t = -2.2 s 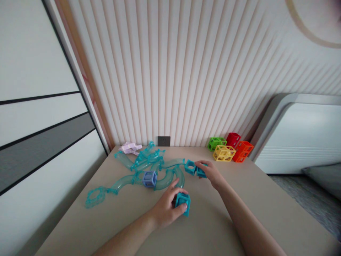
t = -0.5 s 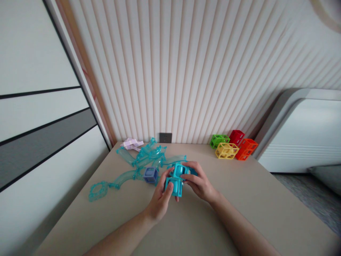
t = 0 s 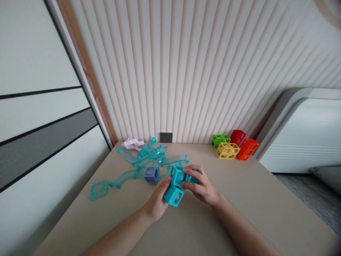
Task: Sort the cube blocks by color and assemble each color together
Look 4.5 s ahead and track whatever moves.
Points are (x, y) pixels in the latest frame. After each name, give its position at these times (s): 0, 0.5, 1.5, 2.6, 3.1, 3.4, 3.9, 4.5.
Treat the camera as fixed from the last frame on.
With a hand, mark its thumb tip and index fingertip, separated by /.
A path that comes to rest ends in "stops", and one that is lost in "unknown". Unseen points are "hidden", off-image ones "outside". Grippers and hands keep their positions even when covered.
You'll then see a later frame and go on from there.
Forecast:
teal cube block: (173, 196) (172, 191) (171, 190) (177, 188) (180, 189) (181, 190) (180, 189) (179, 192)
teal cube block: (191, 177) (191, 175) (195, 164) (181, 161) stops
left hand: (169, 178)/(175, 181) (171, 175)/(174, 175) (169, 174)/(172, 170) (176, 178)/(174, 170) (179, 181)/(175, 171) (180, 182)/(175, 172) (174, 176)/(180, 175) (175, 179)/(181, 178)
right hand: (188, 187)/(180, 185) (185, 182)/(179, 178) (195, 164)/(195, 153) (187, 171)/(184, 156) (185, 170)/(178, 166) (185, 170)/(179, 168) (189, 167)/(183, 172) (190, 167)/(180, 172)

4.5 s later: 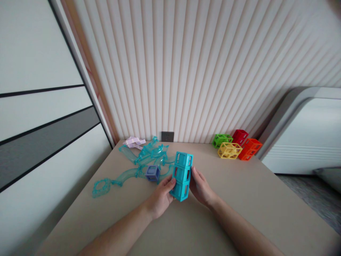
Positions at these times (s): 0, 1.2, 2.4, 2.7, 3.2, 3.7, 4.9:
teal cube block: (180, 191) (185, 179) (260, 170) (262, 172) (266, 171) (265, 170) (272, 169)
teal cube block: (182, 176) (186, 173) (262, 165) (263, 166) (266, 165) (266, 165) (273, 164)
teal cube block: (184, 160) (187, 165) (263, 159) (265, 159) (267, 159) (267, 158) (274, 158)
left hand: (176, 178)/(183, 177) (178, 183)/(178, 169) (221, 193)/(227, 193) (258, 138)/(256, 135) (256, 145)/(255, 136) (252, 148)/(255, 140) (252, 148)/(253, 140)
right hand: (191, 167)/(181, 172) (183, 186)/(185, 172) (249, 172)/(257, 161) (251, 177)/(254, 166) (252, 179)/(252, 169) (251, 178)/(252, 169) (260, 176)/(263, 170)

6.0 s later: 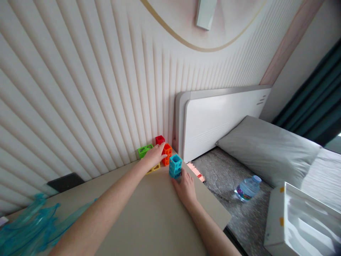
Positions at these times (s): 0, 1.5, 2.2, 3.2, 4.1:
teal cube block: (175, 174) (160, 187) stops
teal cube block: (175, 168) (161, 182) stops
teal cube block: (176, 161) (163, 176) stops
purple-blue cube block: hidden outside outside hidden (144, 205)
left hand: (166, 155)/(166, 144) outside outside outside outside
right hand: (175, 178)/(177, 171) outside outside outside (150, 202)/(152, 191)

